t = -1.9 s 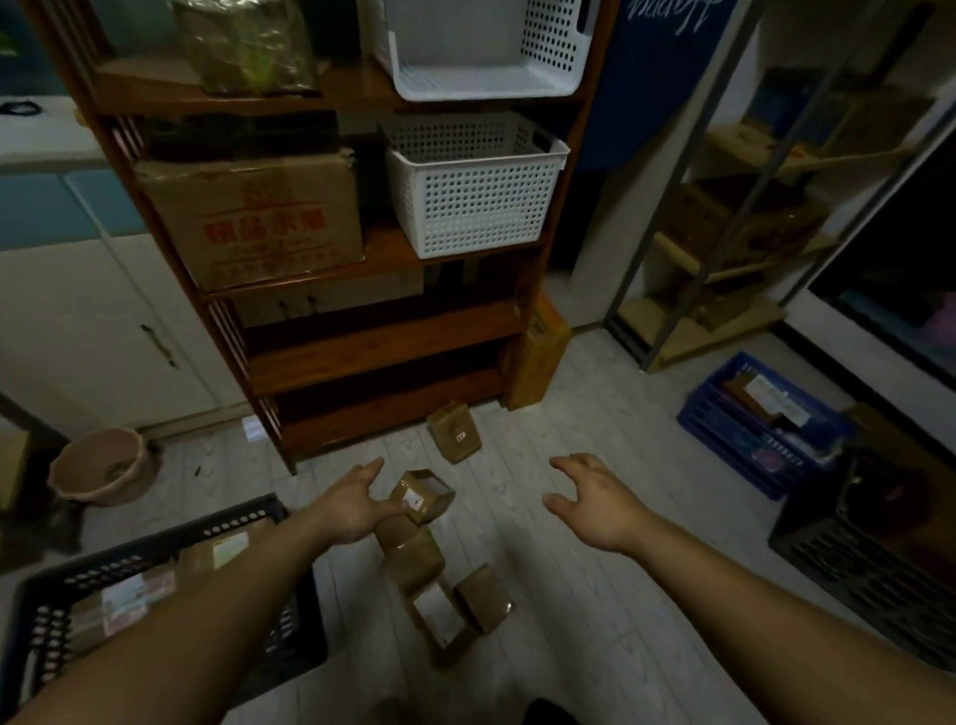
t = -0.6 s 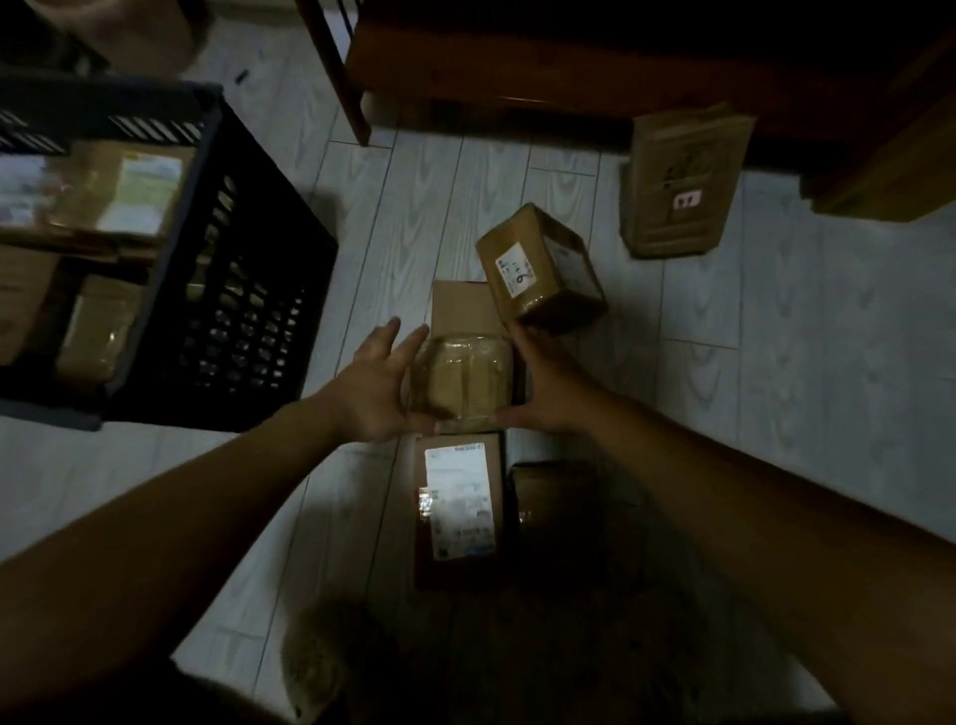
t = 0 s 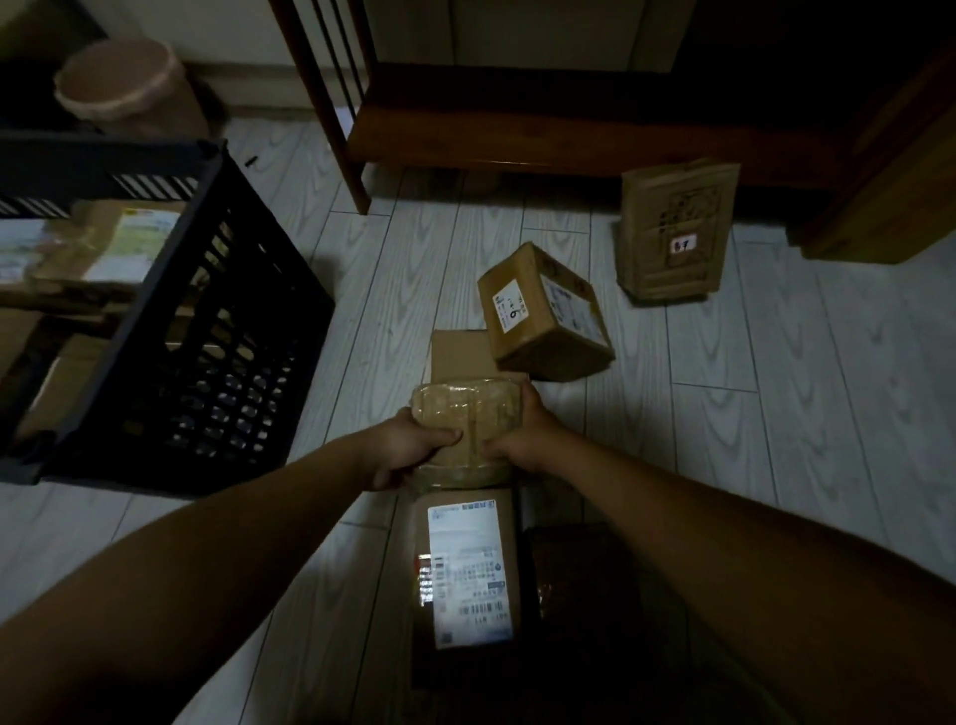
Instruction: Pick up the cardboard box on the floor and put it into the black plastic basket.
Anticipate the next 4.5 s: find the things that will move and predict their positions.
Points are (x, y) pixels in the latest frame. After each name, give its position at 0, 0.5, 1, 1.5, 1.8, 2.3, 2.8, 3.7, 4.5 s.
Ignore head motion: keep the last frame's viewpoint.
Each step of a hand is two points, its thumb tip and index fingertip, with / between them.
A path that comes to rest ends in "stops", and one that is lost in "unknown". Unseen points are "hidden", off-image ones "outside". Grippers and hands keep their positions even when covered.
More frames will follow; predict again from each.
tape-wrapped cardboard box with white label: (466, 429) (466, 280) (471, 238) outside hidden hidden hidden hidden outside
left hand: (465, 433)/(453, 429) (449, 309)/(427, 265) (431, 258)/(406, 230) (289, 11)/outside unknown
right hand: (480, 453)/(517, 371) (490, 251)/(515, 235) (512, 242)/(527, 218) outside unknown

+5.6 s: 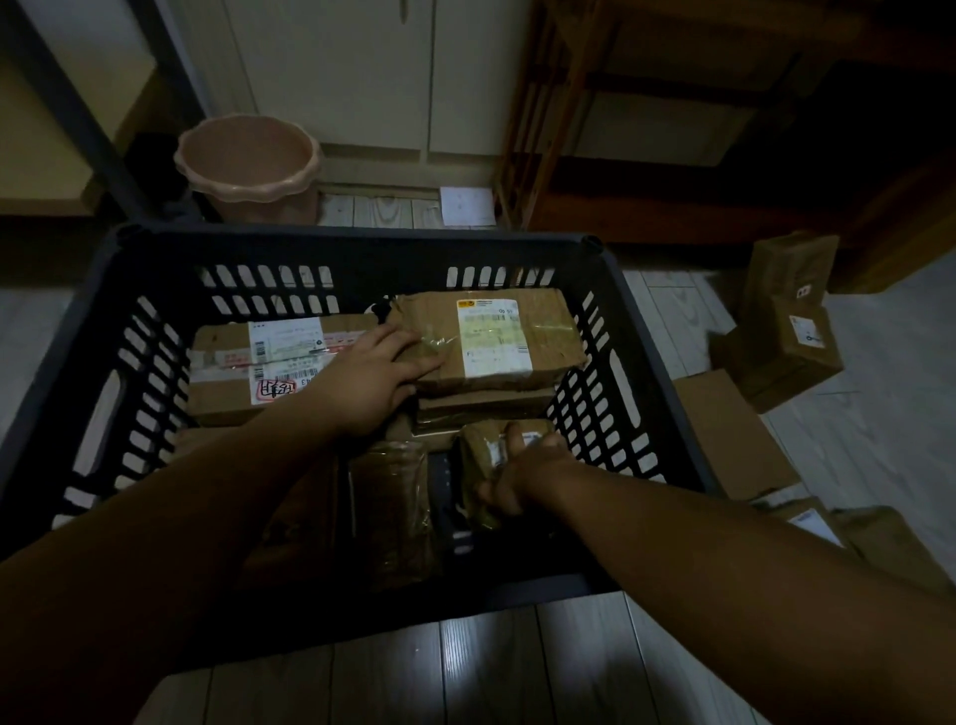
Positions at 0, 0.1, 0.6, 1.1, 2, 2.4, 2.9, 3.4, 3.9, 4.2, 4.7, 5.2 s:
tape-wrapped cardboard box with white label: (500, 466) (496, 464) (493, 480) (487, 478) (535, 472) stops
flat square cardboard box with shiny tape: (892, 546) (892, 546) (892, 546) (892, 546) (892, 546) (892, 546) (892, 546) (892, 546) (892, 546) (892, 546) (892, 546) (898, 571)
right hand: (475, 484)/(516, 417) (473, 485)/(512, 414) (498, 536)/(502, 433) (495, 509)/(478, 422) unknown

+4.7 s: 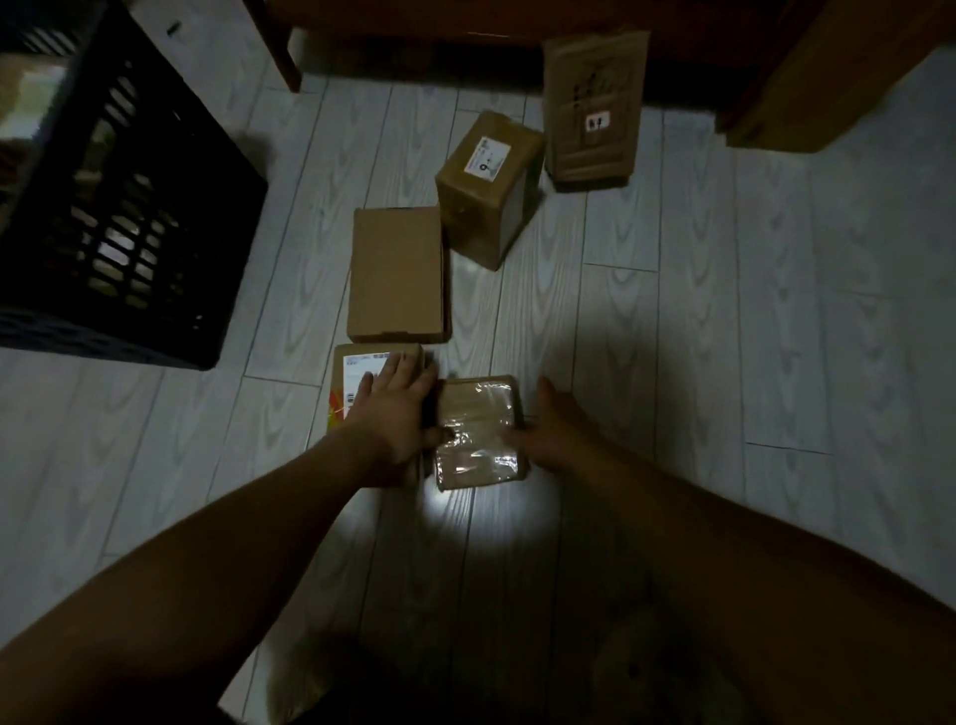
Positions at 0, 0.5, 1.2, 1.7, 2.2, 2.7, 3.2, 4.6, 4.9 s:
flat square cardboard box with shiny tape: (478, 432) (474, 434) (495, 425) (480, 254) hidden hidden hidden outside outside
left hand: (450, 430)/(435, 352) (452, 421)/(446, 365) (494, 421)/(469, 398) (457, 283)/(418, 208) unknown
right hand: (495, 435)/(541, 373) (496, 422)/(494, 423) (507, 412)/(508, 400) (526, 223)/(555, 176) unknown

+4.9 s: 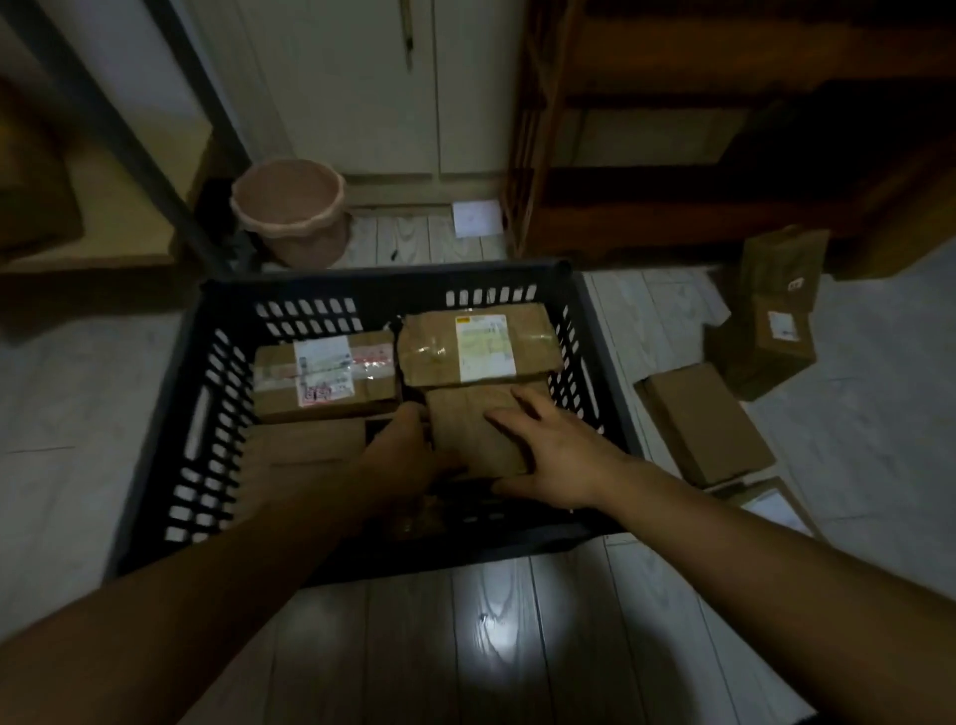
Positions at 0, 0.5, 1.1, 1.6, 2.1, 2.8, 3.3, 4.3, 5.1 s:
flat square cardboard box with shiny tape: (485, 431) (500, 458) (510, 466) (508, 466) (533, 456) stops
left hand: (462, 455)/(437, 419) (475, 476)/(473, 435) (478, 480)/(492, 445) (475, 462)/(467, 414) unknown
right hand: (488, 490)/(482, 402) (510, 500)/(501, 415) (534, 493)/(513, 428) (507, 466)/(514, 421) outside/(800, 16) unknown

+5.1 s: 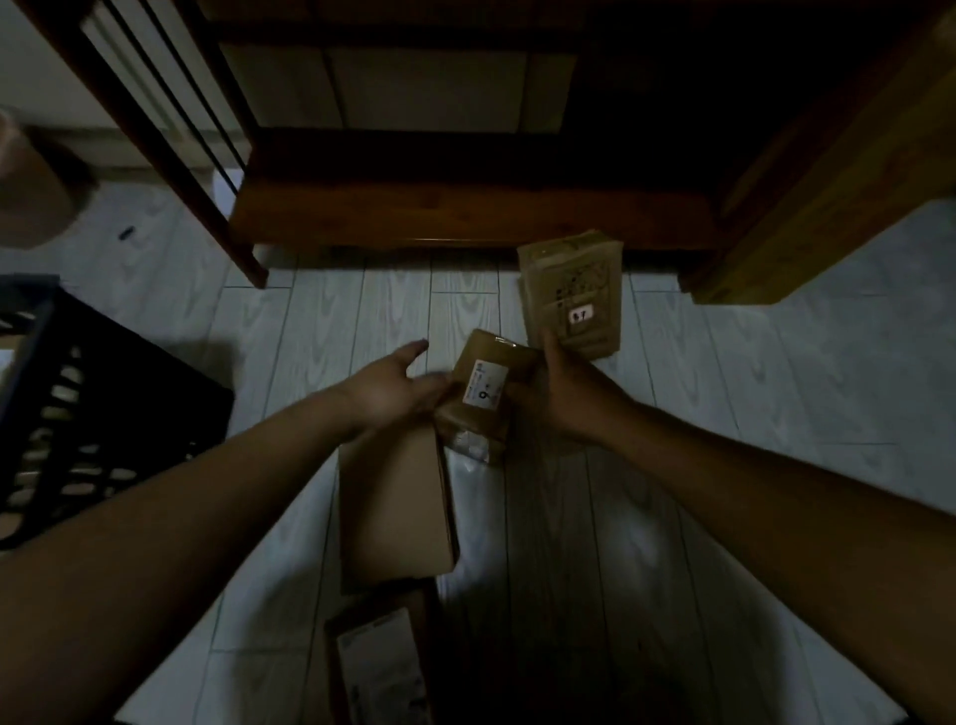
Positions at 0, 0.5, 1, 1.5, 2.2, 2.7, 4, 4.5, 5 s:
tall cardboard box with small number sticker: (482, 393) (484, 394) (486, 338) (436, 117) hidden hidden hidden outside outside
left hand: (456, 369)/(426, 335) (473, 391)/(466, 365) (465, 333)/(453, 316) (373, 160)/(327, 27) unknown
right hand: (497, 383)/(528, 319) (496, 374)/(505, 370) (514, 312)/(511, 335) (505, 103)/(520, 105) unknown

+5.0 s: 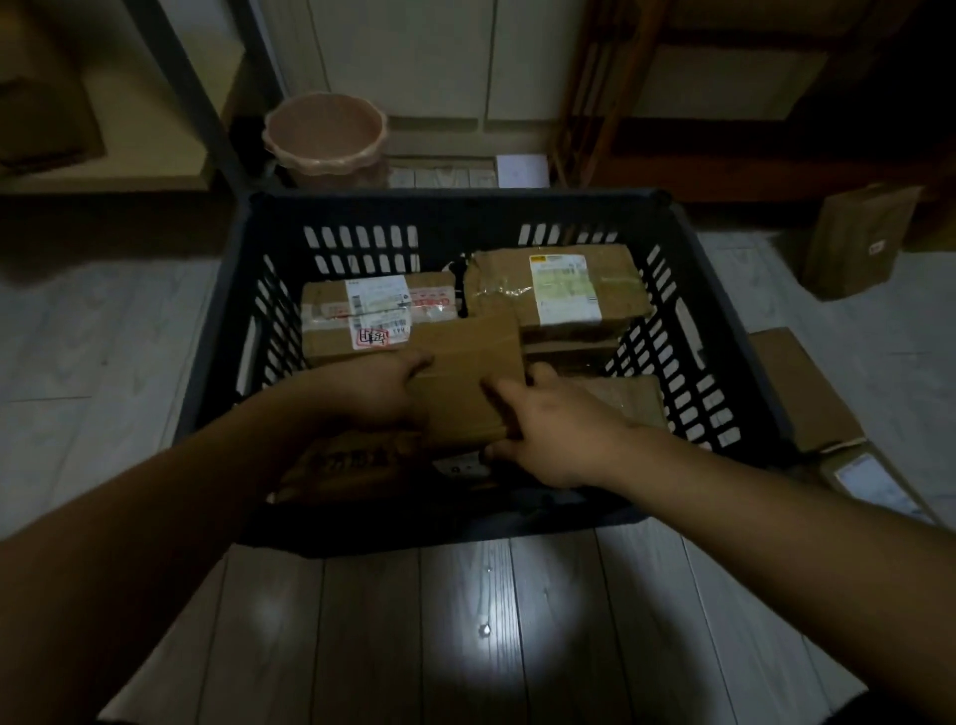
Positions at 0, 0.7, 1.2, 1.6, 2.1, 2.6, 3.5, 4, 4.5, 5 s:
tall cardboard box with small number sticker: (466, 389) (491, 413) (502, 408) stops
flat cardboard box with large shipping label: (869, 486) (869, 486) (869, 486) (869, 486) (869, 486) (869, 486) (869, 486) (869, 486) (890, 513) outside
left hand: (429, 413)/(430, 348) (447, 458)/(454, 375) (398, 283)/(384, 241) unknown
right hand: (479, 449)/(481, 375) (520, 462)/(512, 418) (628, 284)/(640, 271) unknown

